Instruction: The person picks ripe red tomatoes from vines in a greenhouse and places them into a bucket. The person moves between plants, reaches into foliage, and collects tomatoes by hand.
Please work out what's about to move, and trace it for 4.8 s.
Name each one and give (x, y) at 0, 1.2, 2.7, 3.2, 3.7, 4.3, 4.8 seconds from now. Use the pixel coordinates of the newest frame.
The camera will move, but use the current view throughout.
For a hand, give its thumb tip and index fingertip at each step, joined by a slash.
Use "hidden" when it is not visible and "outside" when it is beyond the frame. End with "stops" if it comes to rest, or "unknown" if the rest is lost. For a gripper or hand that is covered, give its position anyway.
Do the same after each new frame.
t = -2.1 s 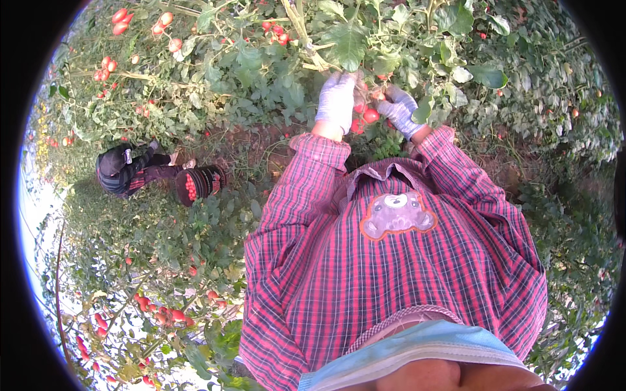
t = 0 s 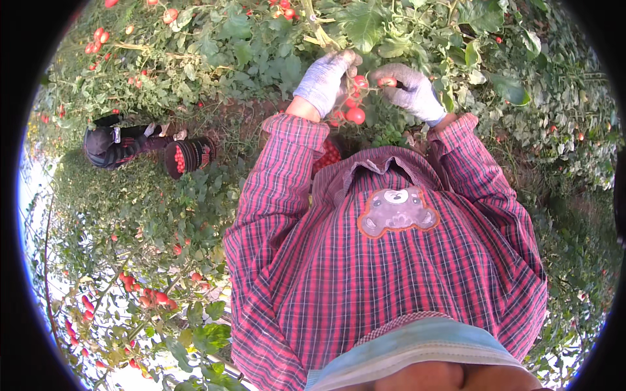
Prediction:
small red tomatoes: (386, 83) (379, 95) (383, 116) (352, 152) hidden hidden hidden
pair of red tomatoes: (348, 116) (348, 116) (348, 116) (348, 116) (367, 110) (376, 118) (384, 123)
left hand: (348, 54)/(357, 57) (356, 62)/(359, 63) (362, 72)/(367, 67) (360, 69)/(364, 62) (360, 58)/(366, 53) (360, 48)/(360, 45) (357, 44)/(360, 42)
right hand: (388, 92)/(378, 75) (375, 106)/(366, 87) (367, 96)/(365, 88) (342, 129)/(341, 131) (372, 121)/(364, 99) (378, 115)/(365, 100) (379, 110)/(375, 109)

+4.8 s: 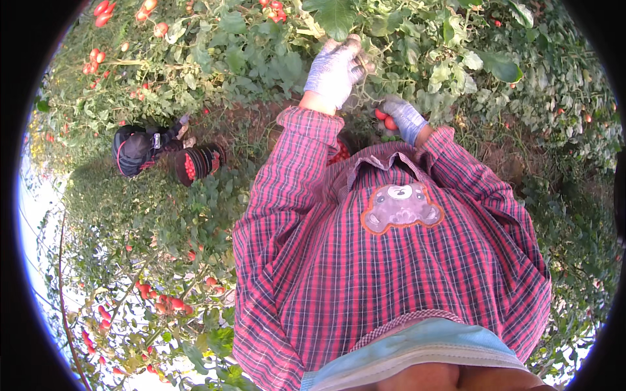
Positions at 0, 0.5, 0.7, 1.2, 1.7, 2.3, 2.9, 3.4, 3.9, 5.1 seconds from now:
left hand: (351, 41)/(354, 39) (351, 42)/(353, 43) (337, 48)/(337, 45) (361, 28)/(362, 30) (355, 47)/(352, 40) (337, 38)/(345, 31) outside unknown
right hand: (382, 105)/(378, 105) (362, 125)/(360, 120) (393, 77)/(387, 67) (411, 75)/(405, 69) unknown

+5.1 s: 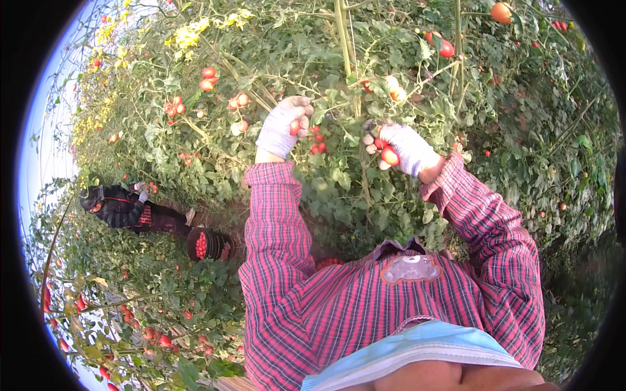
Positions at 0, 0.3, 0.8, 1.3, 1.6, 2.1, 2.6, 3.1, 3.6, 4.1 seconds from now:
handful of red tomatoes: (386, 152) (389, 111) (409, 105) (418, 123) (418, 127) (413, 118) (421, 125) (420, 140) (401, 165) (379, 192)
left hand: (302, 109)/(305, 99) (345, 102)/(343, 99) (378, 66)/(384, 70) (385, 86)/(391, 72) (384, 86)/(391, 77) (381, 83)/(390, 82) (379, 79)/(387, 79) (348, 96)/(356, 95) (336, 106)/(342, 105) (321, 116)/(327, 115)
right hand: (376, 131)/(367, 135) (385, 89)/(384, 86) (404, 86)/(405, 74) (413, 114)/(409, 99) (416, 119)/(415, 101) (419, 89)/(403, 86) (412, 111)/(411, 94) (430, 127)/(421, 126) (412, 148)/(390, 155) (387, 175)/(372, 177)

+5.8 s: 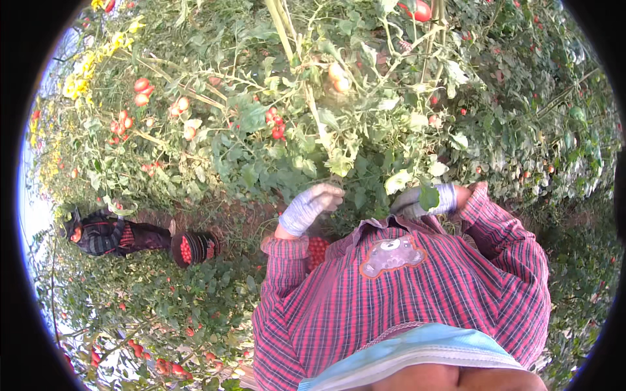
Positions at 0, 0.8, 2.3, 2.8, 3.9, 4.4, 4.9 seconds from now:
pair of red tomatoes: (417, 11) (343, 29) (327, 42) (326, 34) (298, 175) (279, 210) (322, 221)
left hand: (330, 200)/(339, 195) (360, 36)/(352, 23) (360, 33)/(363, 34) (360, 33)/(359, 36) (283, 182)/(289, 172) (266, 206)/(270, 197) (287, 227)/(292, 208)
right hand: (414, 217)/(399, 214) (399, 36)/(390, 15) (383, 12)/(368, 6) (407, 17)/(398, 14) unknown

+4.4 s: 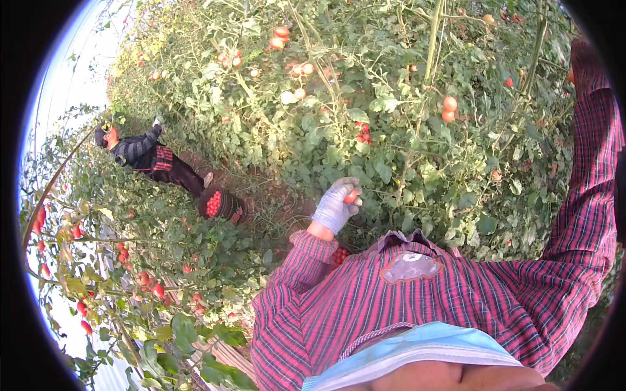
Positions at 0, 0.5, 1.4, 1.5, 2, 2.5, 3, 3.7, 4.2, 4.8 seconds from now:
dark bucket of tomatoes: (339, 256) (339, 256) (339, 256) (339, 256) (331, 256) (330, 241) (333, 209) (326, 204) stops
pair of red tomatoes: (351, 196) (377, 218) (323, 277) (323, 278) hidden hidden hidden hidden hidden hidden
left hand: (360, 181)/(366, 176) (370, 209)/(379, 196) (317, 269)/(316, 269) (316, 269)/(316, 270) (340, 259)/(340, 261) (318, 230)/(321, 235) (329, 210)/(332, 214) (351, 259)/(352, 256) (282, 279)/(283, 276) (280, 317)/(272, 320)

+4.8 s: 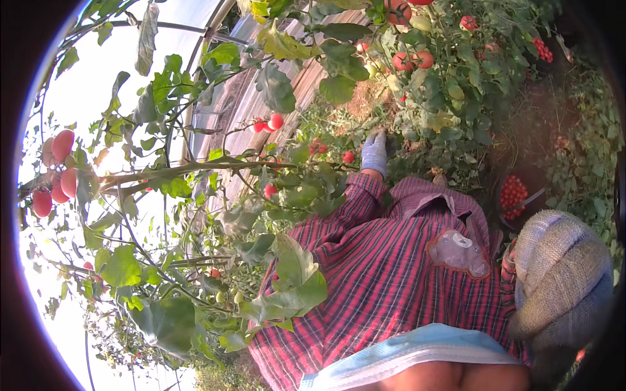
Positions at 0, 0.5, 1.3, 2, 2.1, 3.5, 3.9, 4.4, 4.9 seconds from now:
handful of red tomatoes: (268, 123) (268, 123) (268, 123) (341, 131) (341, 131) (358, 138) (340, 122) (444, 163) (511, 200)
left hand: (390, 144)/(385, 131) (351, 123)/(346, 115) (253, 124)/(271, 113) (286, 110)/(309, 103) (285, 114)/(307, 107) (297, 106)/(301, 95) (299, 114)/(299, 103) (304, 121)/(289, 114) (365, 150)/(361, 140)
right hand: (523, 373)/(529, 330) (563, 219)/(548, 192) (405, 130)/(398, 125) (333, 117)/(327, 99) (340, 112)/(335, 92) (335, 118)/(333, 120) (330, 121)/(337, 118) (441, 143)/(436, 148) (514, 182)/(509, 185)

